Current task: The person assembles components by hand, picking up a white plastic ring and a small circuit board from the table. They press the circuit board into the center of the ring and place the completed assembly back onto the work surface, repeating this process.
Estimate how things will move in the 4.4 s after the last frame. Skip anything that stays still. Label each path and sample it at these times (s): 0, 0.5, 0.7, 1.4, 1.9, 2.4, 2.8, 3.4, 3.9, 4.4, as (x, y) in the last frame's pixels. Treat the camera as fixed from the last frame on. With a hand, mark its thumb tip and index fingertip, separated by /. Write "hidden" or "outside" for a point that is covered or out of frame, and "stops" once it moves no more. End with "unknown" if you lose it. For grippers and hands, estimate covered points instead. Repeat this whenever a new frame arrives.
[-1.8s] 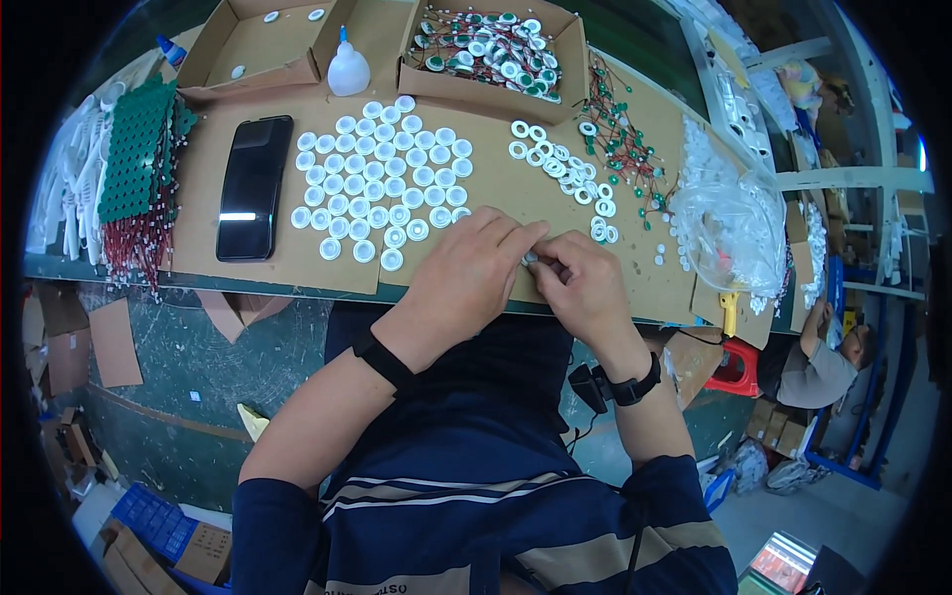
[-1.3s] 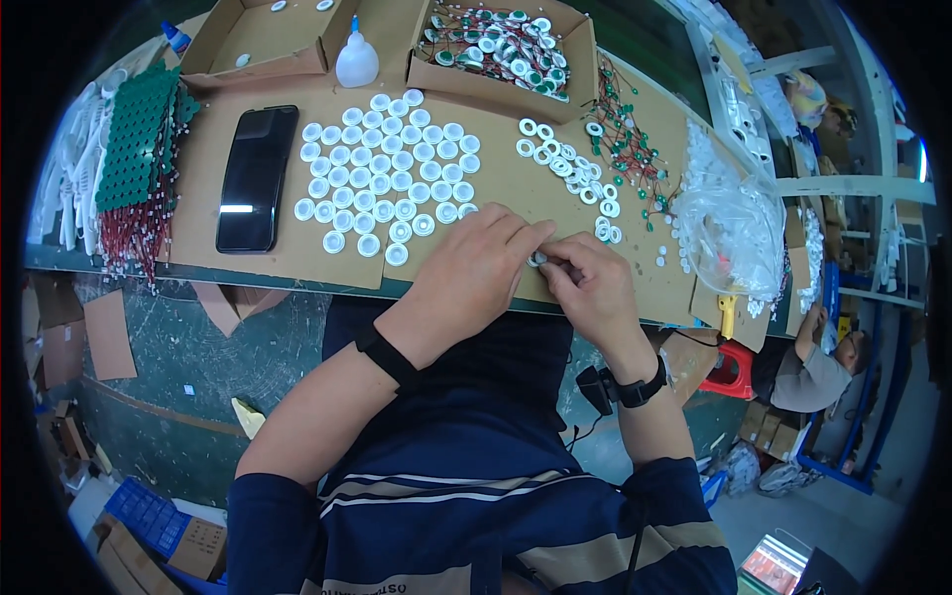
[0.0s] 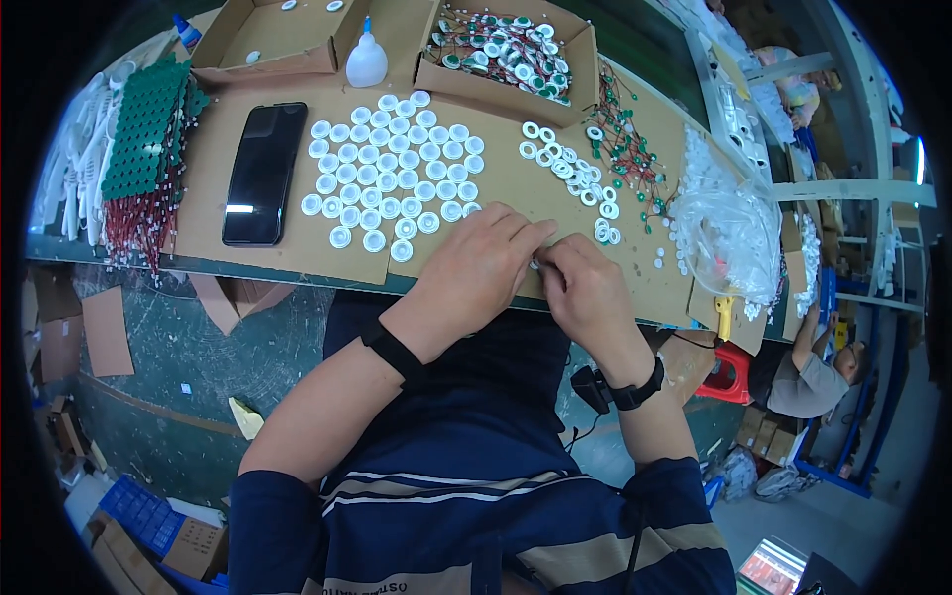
white plastic ring: (535, 263) (536, 264) (534, 264) (515, 249) (501, 239) (491, 229) (463, 215) stops
left hand: (521, 262)/(549, 226) (521, 261)/(549, 226) (520, 261)/(549, 227) (522, 268)/(547, 251) (491, 254)/(504, 236) (473, 253)/(488, 239) (443, 235)/(458, 219) (577, 244)/(593, 226) (568, 240)/(577, 231) (526, 261)/(539, 246)
right hand: (548, 267)/(543, 261) (547, 268)/(542, 259) (545, 268)/(540, 259) (568, 263)/(566, 254) (604, 273)/(606, 266) (618, 276)/(620, 267) (653, 265)/(657, 258) (630, 272)/(635, 264) (606, 283)/(610, 274) (580, 286)/(582, 278)

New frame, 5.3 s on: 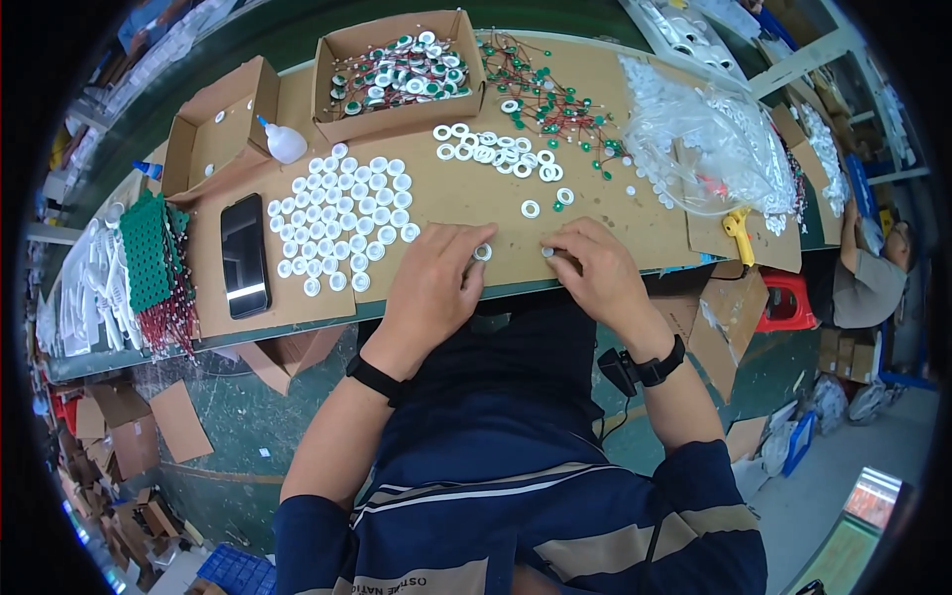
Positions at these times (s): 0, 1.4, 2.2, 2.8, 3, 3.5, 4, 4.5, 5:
white plastic ring: (482, 251) (479, 251) (490, 247) (495, 249) (498, 250) (500, 252) (502, 251) (494, 258) hidden
small round insert: (547, 251) (480, 251) (486, 248) (488, 249) (490, 251) (490, 253) hidden hidden hidden
right hand: (555, 259)/(548, 239) (497, 256)/(487, 244) (503, 254)/(501, 242) (512, 251)/(508, 238) (515, 253)/(509, 239) (513, 254)/(509, 240) (513, 255)/(514, 244) (506, 261)/(502, 240) (539, 233)/(534, 219)

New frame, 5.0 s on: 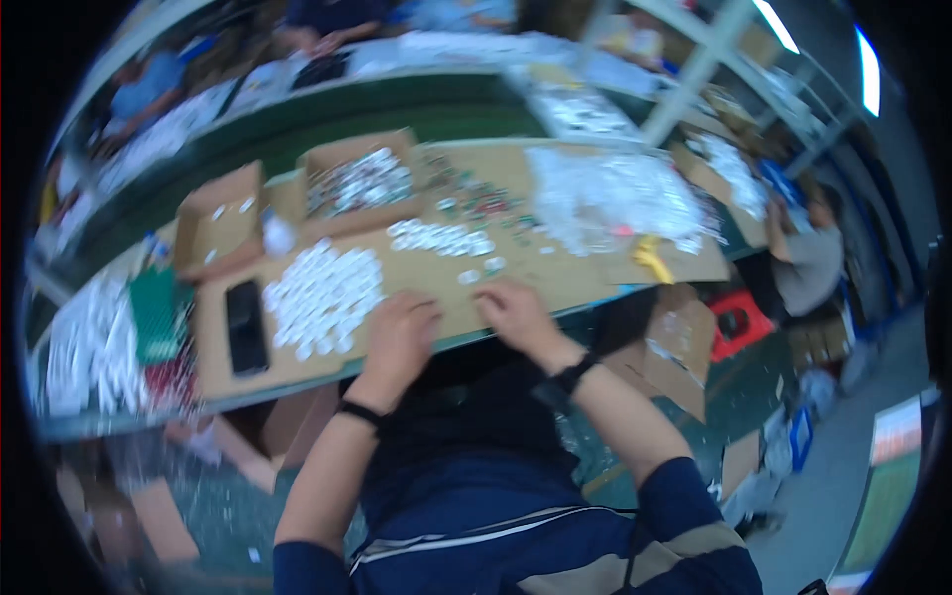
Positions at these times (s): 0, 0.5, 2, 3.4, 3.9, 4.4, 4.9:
left hand: (429, 322)/(434, 312) (367, 304)/(372, 297) (356, 305)/(361, 298) (361, 311)/(366, 302) (358, 316)/(362, 306) stops
right hand: (477, 302)/(472, 293) (460, 297)/(455, 294) (452, 299)/(445, 293) (454, 277)/(453, 278) (451, 294)/(453, 293) stops

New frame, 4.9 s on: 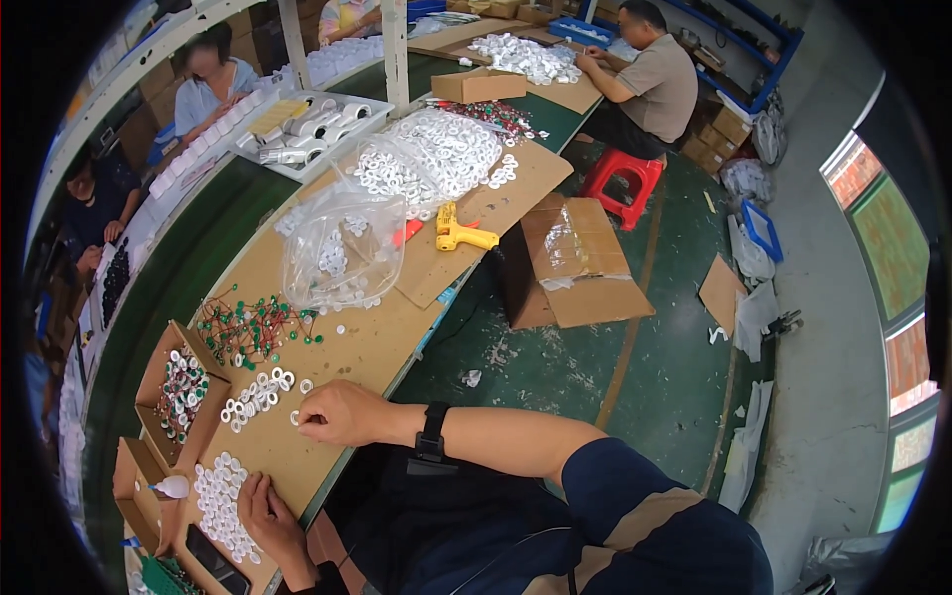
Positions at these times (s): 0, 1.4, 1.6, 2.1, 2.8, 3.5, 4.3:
white plastic ring: (296, 418) (296, 418) (301, 425) (311, 440) stops
small round insert: (341, 329) (341, 329) (341, 329) (348, 337) (358, 348) (302, 436) (301, 438)
left hand: (264, 491)/(260, 479) (280, 474)/(262, 454) (323, 442)/(305, 417) (320, 452)/(310, 433) (316, 442)/(305, 429) (311, 448)/(287, 416) (312, 444)/(287, 415)
right hand: (305, 430)/(309, 424) (328, 412)/(330, 408) (329, 413)/(330, 408) (354, 323)/(354, 312) (368, 343)/(361, 335) (318, 434)/(307, 425) (318, 429)/(310, 426)

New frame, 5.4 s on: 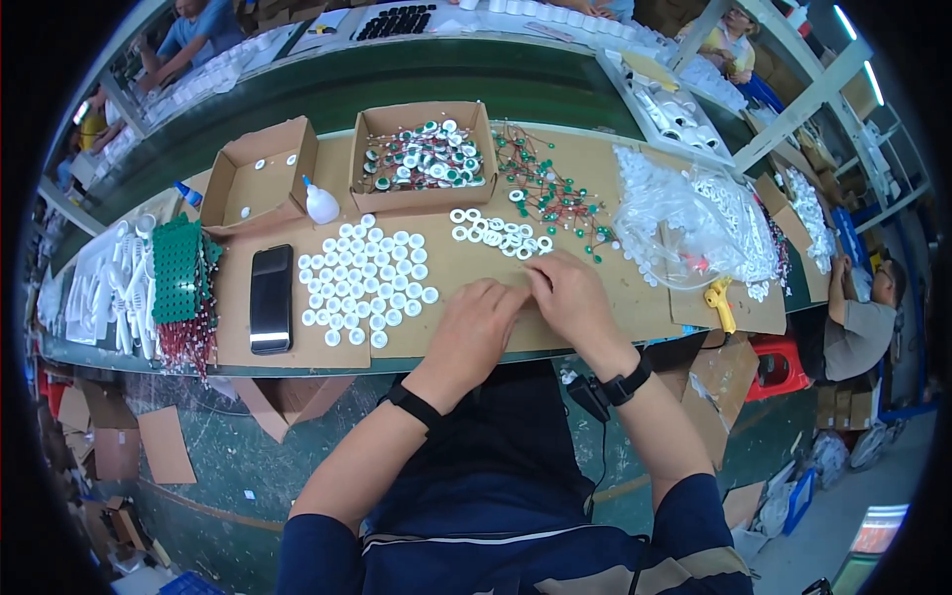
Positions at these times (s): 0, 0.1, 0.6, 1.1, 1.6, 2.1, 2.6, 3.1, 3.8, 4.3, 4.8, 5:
clear plastic bag of parts: (680, 231) (680, 231) (680, 231) (680, 231) (680, 231) (679, 218) (664, 195) (660, 211) stops
bunch of white plastic rings: (501, 235) (501, 235) (510, 237) (536, 261) stops
bunch of small round inserts: hidden hidden hidden hidden hidden (621, 249) (624, 252) (627, 255) (608, 272) (623, 282) stops
left hand: (510, 321)/(523, 292) (505, 321)/(515, 304) (453, 302)/(458, 290) (472, 258)/(481, 228) (483, 309)/(503, 281) (482, 319)/(503, 295) (484, 320)/(505, 296) (482, 321)/(505, 294) (484, 321)/(504, 295) (481, 322)/(498, 304) (487, 322)/(497, 305) (492, 327)/(500, 316)
right hand: (530, 276)/(526, 267) (507, 262)/(500, 247) (484, 276)/(467, 252) (579, 295)/(575, 272) (642, 307)/(643, 290) (638, 268)/(640, 248) (619, 246)/(618, 231) (633, 280)/(634, 265) (603, 297)/(605, 276) (602, 308)/(602, 293) (576, 325)/(575, 313) (572, 325)/(570, 310)

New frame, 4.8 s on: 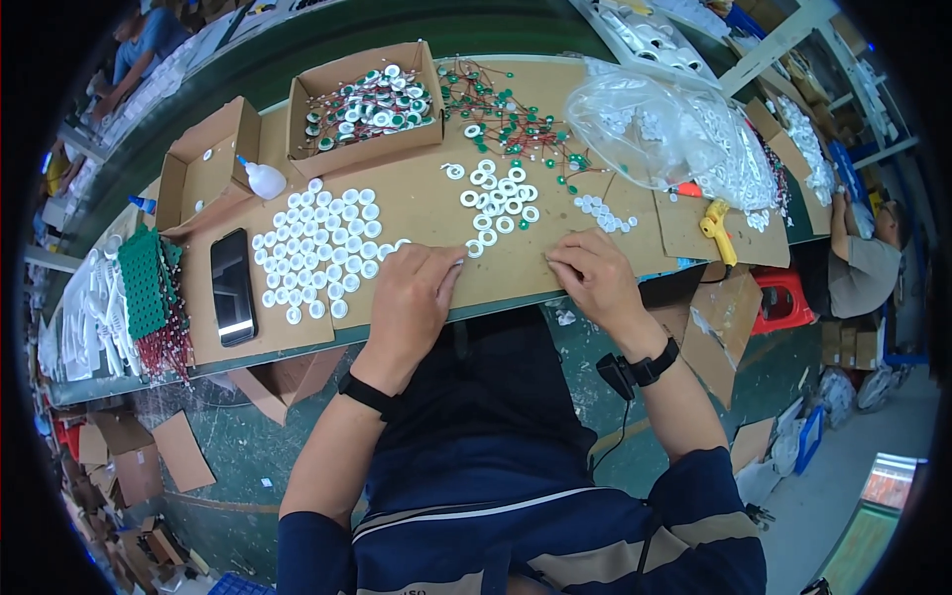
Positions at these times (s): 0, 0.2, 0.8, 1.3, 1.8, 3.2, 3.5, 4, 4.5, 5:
small round insert: hidden (545, 258) (548, 261) (545, 260) (467, 273) hidden hidden hidden hidden hidden
white plastic ring: (474, 248) (474, 248) (474, 248) (474, 248) (474, 248) (474, 248) (474, 248) (471, 258) (469, 268) (458, 269)
left hand: (453, 273)/(461, 253) (459, 279)/(466, 265) (454, 275)/(457, 263) (447, 288)/(461, 246) (455, 287)/(464, 243) (451, 275)/(456, 264) (404, 247)/(408, 236) (477, 275)/(482, 258) (458, 281)/(464, 266) (452, 286)/(466, 246)
right hand: (555, 265)/(552, 252) (550, 266)/(546, 249) (552, 271)/(547, 250) (548, 269)/(543, 254) (476, 278)/(473, 263) (529, 266)/(521, 251) (510, 262)/(502, 247) (602, 242)/(604, 235) (573, 264)/(573, 249) (565, 263)/(560, 247)

